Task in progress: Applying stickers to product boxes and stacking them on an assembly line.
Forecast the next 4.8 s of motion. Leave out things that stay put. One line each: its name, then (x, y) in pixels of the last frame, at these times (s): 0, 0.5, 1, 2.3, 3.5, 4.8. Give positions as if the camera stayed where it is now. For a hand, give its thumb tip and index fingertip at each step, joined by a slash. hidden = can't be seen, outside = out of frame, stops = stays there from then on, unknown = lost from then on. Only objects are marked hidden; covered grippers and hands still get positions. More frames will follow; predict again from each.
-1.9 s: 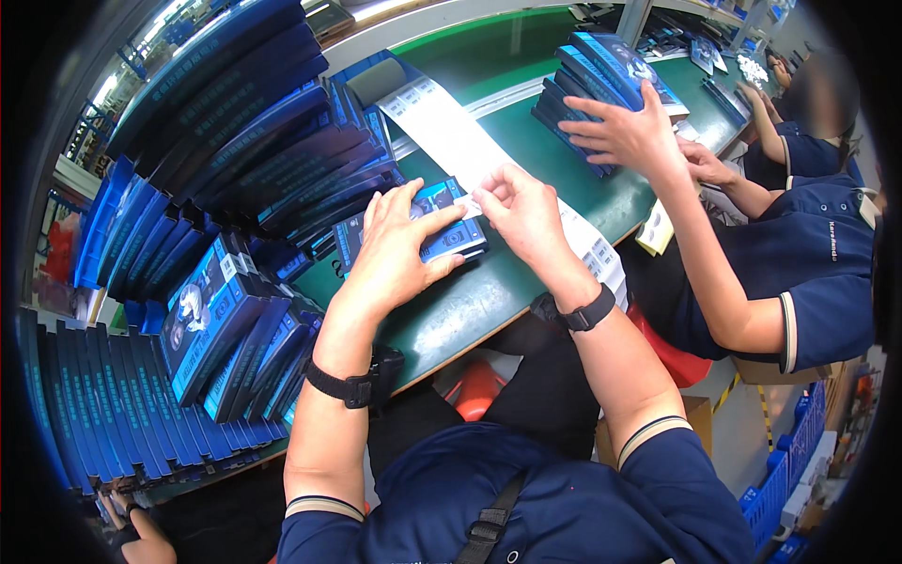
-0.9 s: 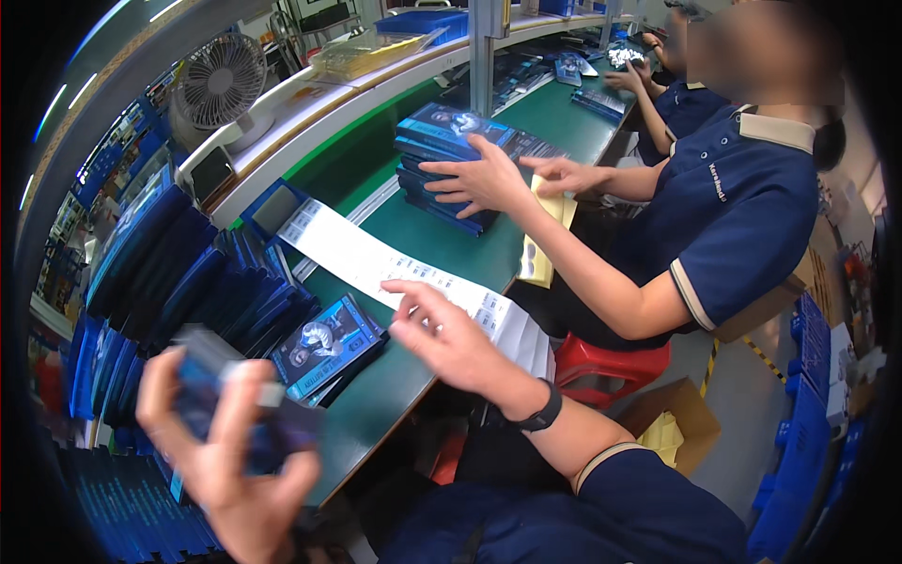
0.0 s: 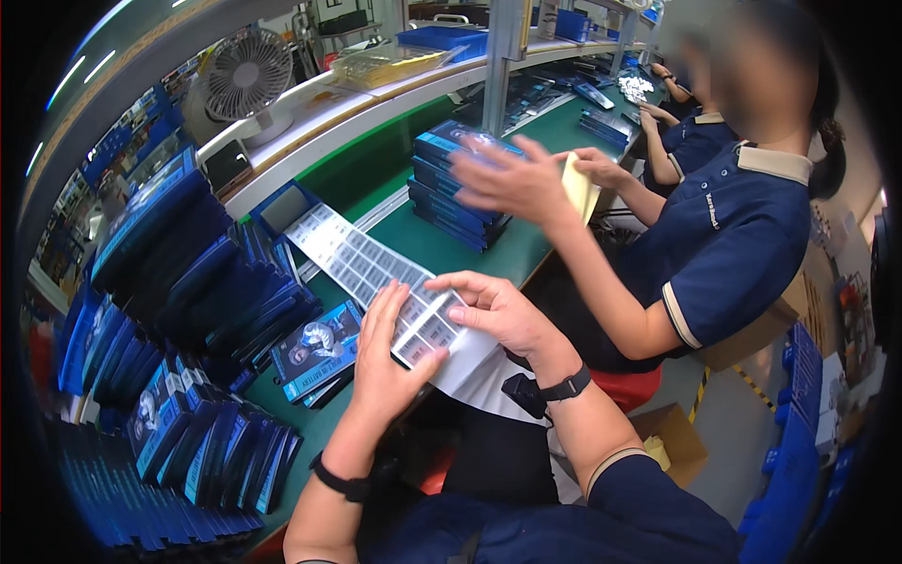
blue battery box: (321, 348) (321, 348) (321, 348) (321, 348) (354, 385) (148, 408)
white strip of barcode labels: (395, 293) (383, 284) (377, 282) (371, 299) (375, 305) (375, 305)
white barcode sticker: hidden hidden hidden (478, 280) (404, 353) hidden
white barcode sticker: hidden hidden hidden (465, 204) (388, 299) (380, 281)
left hand: (433, 350)/(401, 287) (430, 309)/(425, 306) (430, 305)/(428, 307) (471, 349)/(439, 300) (401, 403)/(393, 356) (182, 421)/(158, 358)
right hand: (449, 313)/(427, 285) (457, 285)/(451, 273) (490, 265)/(491, 257) (504, 251)/(482, 207) (412, 339)/(401, 295) (404, 337)/(398, 291)

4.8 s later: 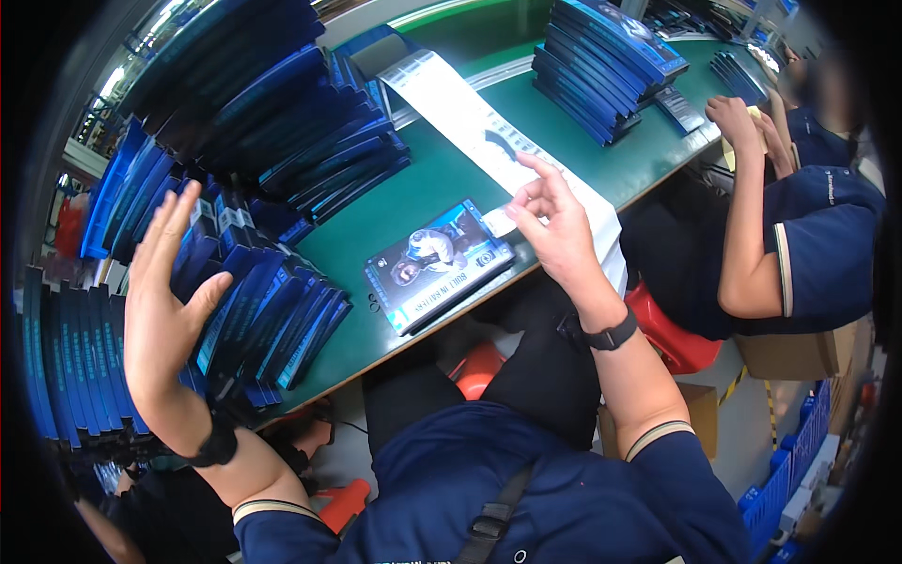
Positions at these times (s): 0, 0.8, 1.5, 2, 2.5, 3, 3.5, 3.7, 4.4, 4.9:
blue battery box: (437, 262) (441, 260) (460, 289) (178, 246) (166, 242) (166, 242) (166, 242) hidden hidden hidden
blue battery box: hidden hidden hidden (438, 266) (445, 264) (447, 273) (455, 308) (278, 164) (203, 226) (233, 196)
white barcode sticker: (499, 221) (498, 223) (493, 275) hidden hidden hidden hidden hidden hidden hidden
white barcode sticker: (500, 144) (508, 144) (483, 158) (501, 224) (497, 230) (504, 237) hidden hidden hidden hidden
left hand: (216, 268)/(202, 188) (483, 287)/(492, 236) (475, 350)/(505, 278) (189, 261)/(191, 179) (467, 296)/(479, 240) (487, 307)/(504, 256) (476, 362)/(495, 298) (242, 330)/(221, 215) (339, 397)/(343, 367) (280, 372)/(288, 346)
right hand: (512, 213)/(519, 160) (511, 211)/(518, 158) (486, 258)/(502, 184) (510, 214)/(515, 215) (508, 223)/(515, 221) (514, 219)/(517, 190) (465, 286)/(436, 243) (417, 253)/(396, 226) (288, 203)/(286, 235) (328, 180)/(313, 213)

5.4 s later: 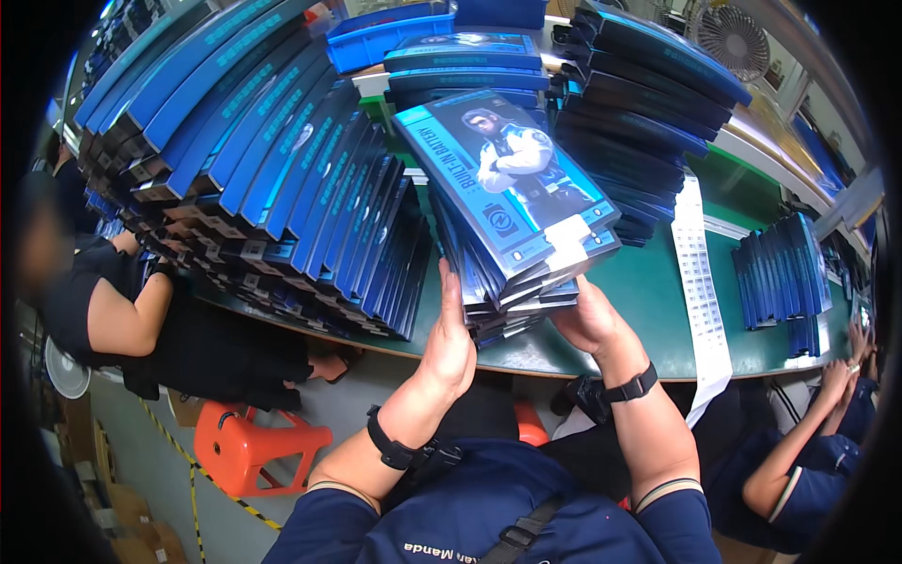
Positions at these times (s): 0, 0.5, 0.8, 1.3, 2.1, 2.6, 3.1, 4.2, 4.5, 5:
blue battery box: (505, 176) (421, 181) (401, 180) (391, 179) (374, 177) stops
stack of blue battery boxes: (507, 247) (414, 255) (400, 250) (398, 234) (431, 254) stops
left hand: (438, 286)/(470, 270) (399, 417)/(347, 357) (419, 359)/(359, 313) (451, 322)/(437, 277) (442, 326)/(414, 293) (447, 338)/(422, 312) (443, 358)/(441, 336) (461, 380)/(458, 361) (454, 372)/(452, 349) (439, 347)/(439, 311)
right hand: (567, 256)/(523, 257) (483, 281)/(494, 243) (537, 237)/(536, 192) (473, 255)/(484, 148) (543, 262)/(539, 214) (520, 273)/(503, 257) (543, 258)/(519, 240) (530, 321)/(524, 306) (524, 313)/(517, 297) (521, 227)/(509, 206)

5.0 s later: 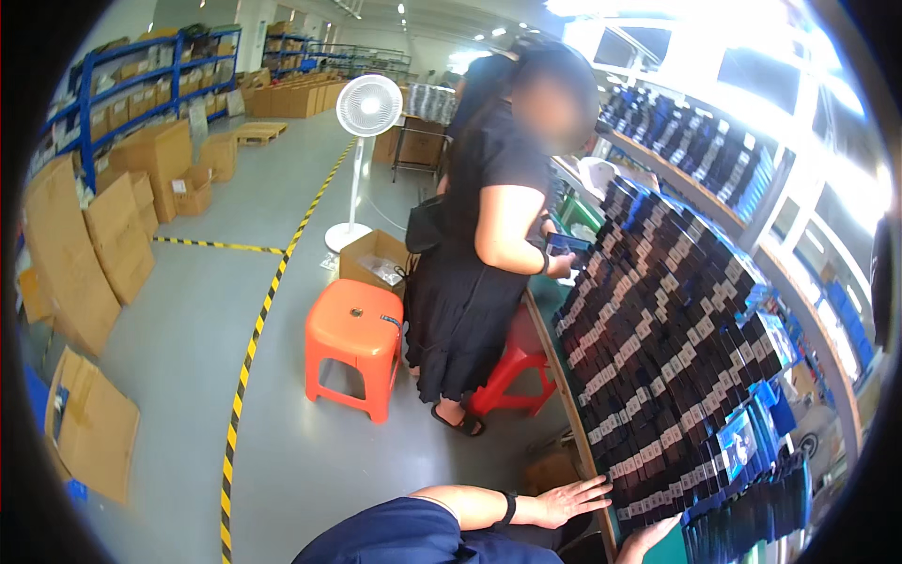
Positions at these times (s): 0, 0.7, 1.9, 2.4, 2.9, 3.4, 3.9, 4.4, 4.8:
left hand: (569, 508)/(609, 497) (573, 510)/(616, 496) (563, 510)/(601, 501) (553, 511)/(586, 508) stops
right hand: (675, 509)/(678, 495) (672, 511)/(684, 499) (654, 523)/(666, 512) (639, 533)/(652, 522) (643, 529)/(655, 520) (647, 525)/(659, 516) stops

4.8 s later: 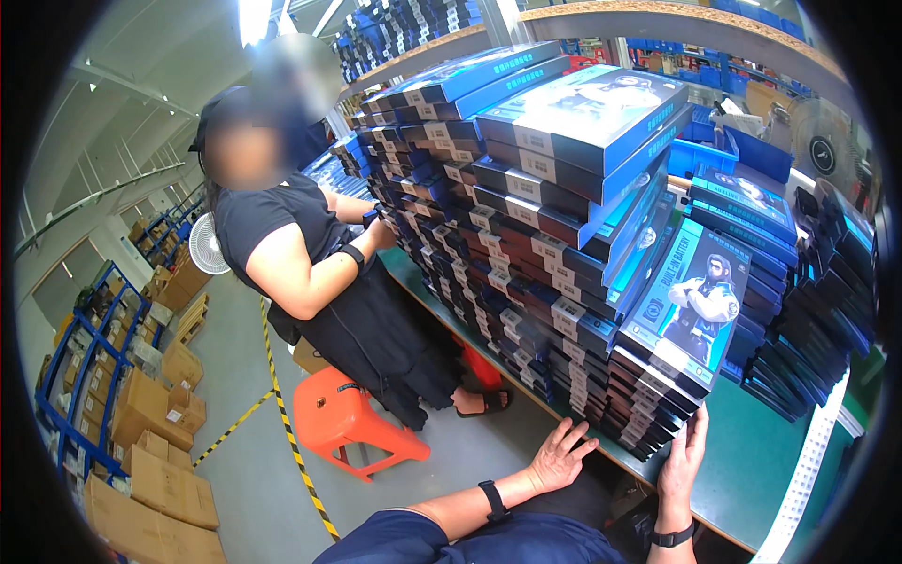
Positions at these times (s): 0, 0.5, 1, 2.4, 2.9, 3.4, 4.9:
small pile of blue battery boxes: (843, 233) (843, 233) (843, 233) (853, 259) (855, 401) (742, 452) (737, 449)
left hand: (580, 455)/(597, 439) (580, 455)/(597, 441) (555, 445)/(565, 421) (845, 268)/(815, 211) (791, 505)/(818, 404) (683, 484)/(693, 430) (784, 513)/(785, 508)
right hand: (680, 422)/(697, 392) (677, 423)/(696, 394) (653, 413)/(675, 382) unknown

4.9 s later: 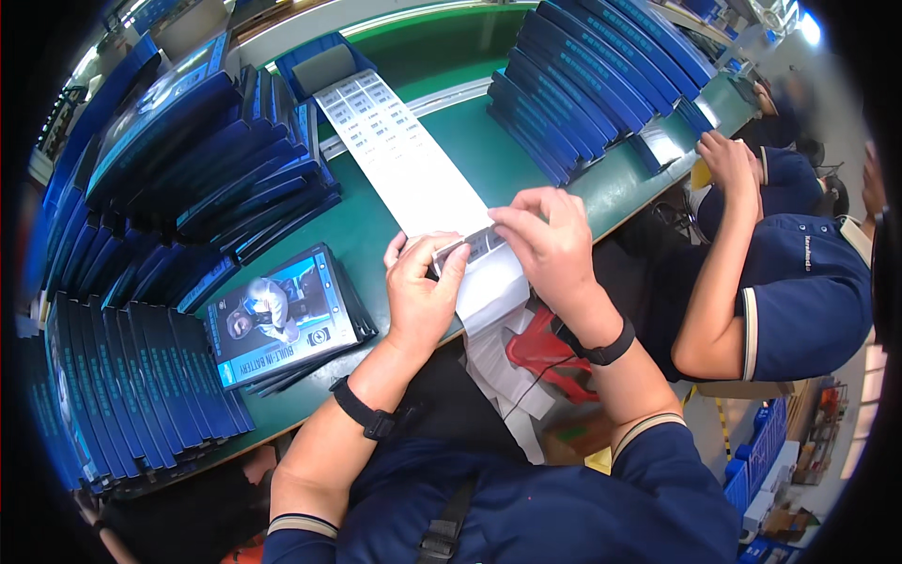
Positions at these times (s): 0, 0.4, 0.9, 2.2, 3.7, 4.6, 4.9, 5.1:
white strip of barcode labels: (423, 190) (416, 188) (401, 192) (387, 182) stops
small pile of blue battery boxes: (286, 324) (286, 324) (286, 324) (292, 316) (328, 339) stops
blue battery box: (279, 316) (279, 316) (279, 316) (287, 298) (378, 295) (367, 299) (364, 308) (370, 328)
white barcode sticker: hidden hidden hidden (439, 313) (444, 278) (439, 283) (427, 301) (415, 317)
white barcode sticker: hidden hidden (468, 224) (450, 281) (437, 162) (432, 183) (485, 143) (449, 146)
white barcode sticker: (482, 240) (520, 256) hidden hidden hidden hidden (442, 188) (379, 210)
left hand: (465, 252)/(460, 248) (468, 245)/(463, 251) (474, 253)/(465, 278) (224, 313)/(203, 282) (386, 352)/(386, 263) (405, 363)/(423, 293) (401, 375)/(426, 322) (418, 403)/(415, 345)
right hand: (504, 229)/(497, 208) (541, 242)/(549, 236) (494, 256)/(477, 227) (491, 333)/(446, 328) (454, 270)/(462, 171) (455, 270)/(459, 186) (456, 266)/(496, 175) (424, 282)/(460, 182)

